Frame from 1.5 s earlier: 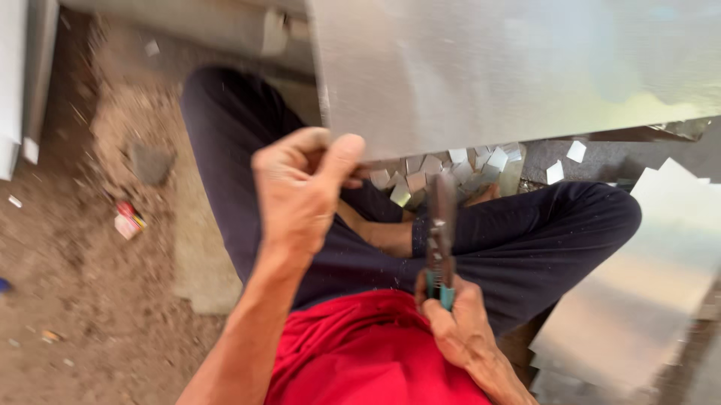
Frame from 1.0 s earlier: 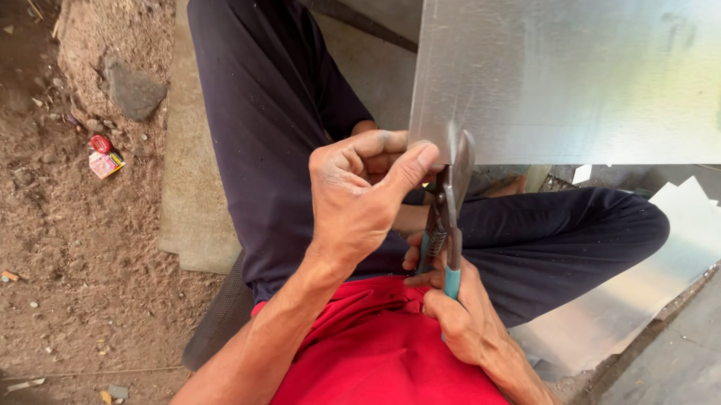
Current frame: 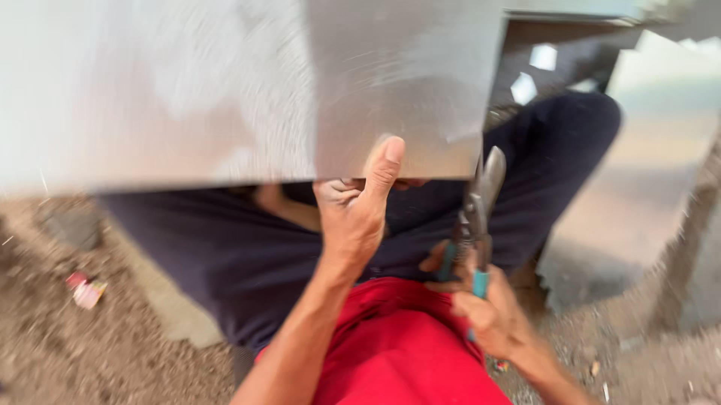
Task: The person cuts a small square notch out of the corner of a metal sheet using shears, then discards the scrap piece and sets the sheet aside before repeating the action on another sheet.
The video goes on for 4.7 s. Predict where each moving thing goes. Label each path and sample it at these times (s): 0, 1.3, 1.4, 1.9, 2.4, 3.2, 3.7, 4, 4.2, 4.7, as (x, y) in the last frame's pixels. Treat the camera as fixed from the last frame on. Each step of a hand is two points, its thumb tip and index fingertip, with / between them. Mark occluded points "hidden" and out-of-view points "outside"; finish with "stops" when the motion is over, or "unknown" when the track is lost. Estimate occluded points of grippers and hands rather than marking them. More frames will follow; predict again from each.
teal-handled metal shears: (478, 231) (489, 223) (467, 220) (394, 226) (389, 203) (477, 233) (491, 206) (491, 201) (493, 207) (479, 208)
mottled metal sheet: (259, 90) (272, 78) (271, 74) (400, 58) (372, 66) (296, 72) (331, 93) (336, 95) (330, 72) (250, 79)
left hand: (385, 149)/(393, 154) (460, 154)/(441, 134) (282, 162)/(282, 150) (303, 183)/(307, 167) (305, 179)/(308, 163) (372, 138)/(371, 194) (489, 149)/(485, 139) (491, 151)/(486, 140) (476, 141)/(459, 129) (288, 179)/(277, 161)
right hand: (457, 299)/(431, 255) (471, 281)/(465, 277) (466, 278)/(460, 277) (414, 306)/(386, 272) (408, 278)/(386, 252) (485, 302)/(449, 264) (476, 277)/(455, 231) (471, 266)/(461, 258) (504, 251)/(502, 246) (480, 264)/(470, 261)

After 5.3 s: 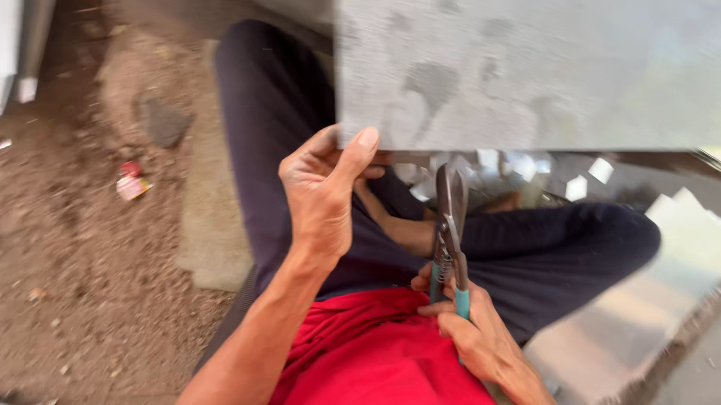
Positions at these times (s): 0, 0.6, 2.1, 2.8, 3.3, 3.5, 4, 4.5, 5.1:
teal-handled metal shears: (451, 239) (415, 202) (540, 288) (543, 295) (500, 282) (483, 273) (480, 240) (476, 242) (545, 274)
mottled metal sheet: (524, 73) (504, 86) (433, 124) (425, 98) (450, 109) (594, 142) (586, 141) (582, 141) (418, 104)
left hand: (375, 135)/(378, 125) (367, 137)/(372, 130) (570, 237)/(563, 223) (619, 224)/(584, 195) (360, 133)/(367, 114) (465, 179)/(465, 178) (470, 182)/(471, 175) (493, 100)/(461, 143) (580, 217)/(572, 204)
right hand: (446, 318)/(422, 273) (409, 272)/(396, 253) (515, 346)/(503, 294) (539, 338)/(534, 329) (484, 332)/(475, 333) (474, 341)/(455, 311) (470, 314)/(451, 278) (465, 301)/(461, 300) (516, 333)/(500, 286)

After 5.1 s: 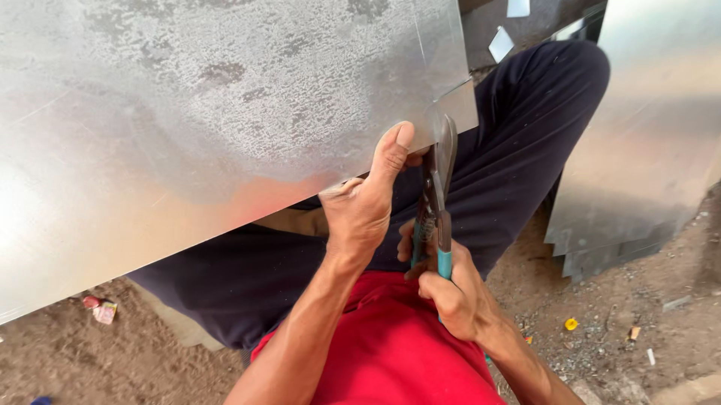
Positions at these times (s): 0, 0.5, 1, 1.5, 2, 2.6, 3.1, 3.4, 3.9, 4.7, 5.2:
teal-handled metal shears: (437, 199) (431, 195) (462, 214) (485, 284) (609, 271) (473, 203) (378, 200) (331, 219) (305, 196) (407, 202) (424, 177)
mottled metal sheet: (214, 118) (214, 120) (169, 107) (338, 47) outside (634, 116) stops
shiny metal sheet: hidden hidden hidden hidden outside outside outside outside outside (178, 84) (208, 111)
left hand: (405, 137)/(400, 123) (405, 142)/(403, 132) (409, 154)/(370, 122) (452, 217)/(434, 183) (692, 206)/(679, 196) (119, 4)/outside (143, 202)/(152, 191) (190, 193)/(201, 177) (173, 193)/(182, 176) (270, 143)/(294, 166) (383, 132)/(383, 118)
right hand: (428, 282)/(405, 235) (421, 256)/(414, 248) (449, 264)/(442, 261) (471, 308)/(457, 291) (580, 293)/(569, 271) (457, 264)/(439, 248) (396, 267)/(385, 263) (357, 295)/(328, 257) (336, 279)/(311, 239) (413, 278)/(387, 252) (421, 260)/(402, 221)

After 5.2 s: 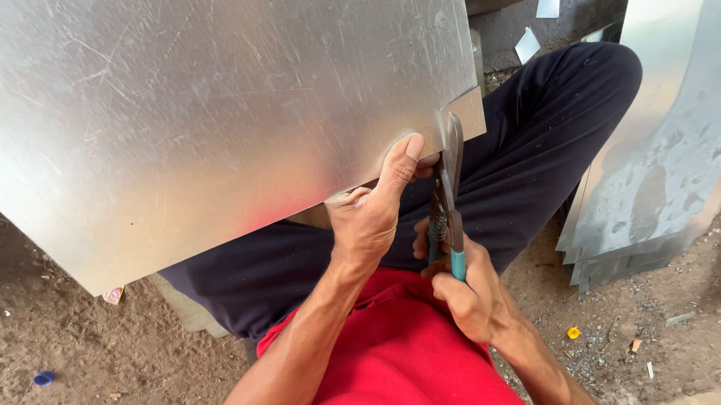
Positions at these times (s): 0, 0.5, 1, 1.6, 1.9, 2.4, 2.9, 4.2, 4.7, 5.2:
teal-handled metal shears: (447, 197) (444, 199) (429, 210) (352, 209) (357, 198) (374, 200) (468, 205) (448, 222) (350, 228) (334, 209)
shiny metal sheet: (231, 113) (211, 111) (173, 110) (383, 3) (383, 14) (397, 34) (247, 105) (201, 90) (370, 17) (372, 24)
left hand: (414, 152)/(413, 137) (390, 147)/(386, 140) (71, 223)/(95, 206) (238, 195)/(245, 180) (240, 196)/(243, 181) (162, 98)/(206, 150) (444, 139)/(443, 132) (17, 219)/(29, 202) (200, 199)/(213, 178) (213, 200)/(222, 182)
right hand: (440, 281)/(420, 238) (456, 256)/(446, 244) (436, 267)/(430, 265) (380, 295)/(350, 248) (382, 284)/(360, 249) (398, 266)/(394, 265) (452, 286)/(427, 241) (446, 277)/(437, 273) (373, 308)/(341, 268) (360, 287)/(343, 266)

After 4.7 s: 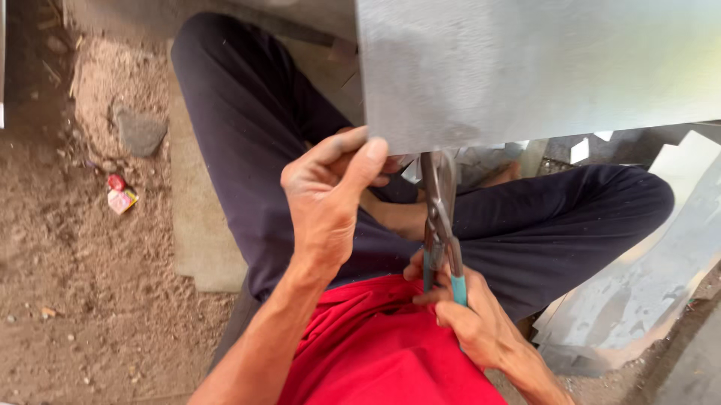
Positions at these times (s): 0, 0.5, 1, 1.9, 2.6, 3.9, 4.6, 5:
teal-handled metal shears: (440, 227) (435, 205) (455, 227) (511, 232) (499, 247) (454, 210) (526, 235) (517, 231)
shiny metal sheet: (535, 68) (538, 75) (532, 85) (354, 77) (326, 49) (561, 84) (355, 79) (351, 83)
left hand: (377, 142)/(383, 129) (384, 148)/(389, 137) (395, 68)/(393, 123) (537, 176)/(530, 166) (307, 117)/(310, 117) (429, 48)/(416, 95) (547, 178)/(546, 169) (544, 183)/(543, 172)
right hand: (440, 306)/(411, 260) (436, 282)/(418, 259) (467, 295)/(452, 281) (483, 290)/(471, 277) (478, 299)/(467, 296) (448, 277)/(449, 279) (497, 295)/(486, 250) (492, 279)/(479, 279)

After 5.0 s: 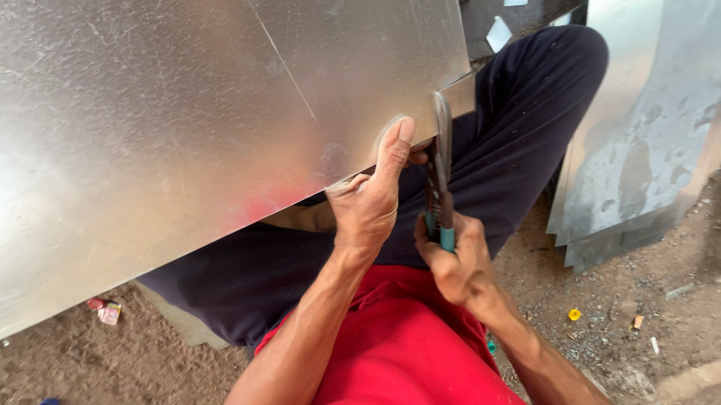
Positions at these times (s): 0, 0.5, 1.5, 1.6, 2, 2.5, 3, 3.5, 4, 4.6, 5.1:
teal-handled metal shears: (439, 180) (453, 202) (594, 249) (569, 242) (479, 180) (390, 185) (315, 184) (325, 174) (429, 183) (438, 165) (443, 171)
shiny metal sheet: (214, 118) (132, 100) (691, 117) (653, 94) stops
scratched shiny metal sheet: hidden hidden outside outside outside outside (15, 66) (5, 92) (78, 39) (214, 54) (185, 54)
left hand: (408, 135)/(407, 121) (393, 155)/(367, 126) (689, 196)/(673, 172) (671, 172)/(677, 146) (109, 3)/outside (134, 162)/(155, 172) (181, 184)/(191, 161) (164, 176)/(178, 164) (271, 109)/(296, 131) (397, 115)/(393, 101) (381, 108)/(381, 98)
right hand: (430, 244)/(425, 245) (444, 254)/(436, 247) (576, 270)/(562, 251) (545, 274)/(529, 254) (465, 241)/(449, 231) (402, 251)/(385, 240) (347, 267)/(319, 224) (350, 238)/(348, 237) (430, 261)/(400, 228) (430, 247)/(409, 210) (458, 218)/(459, 213)

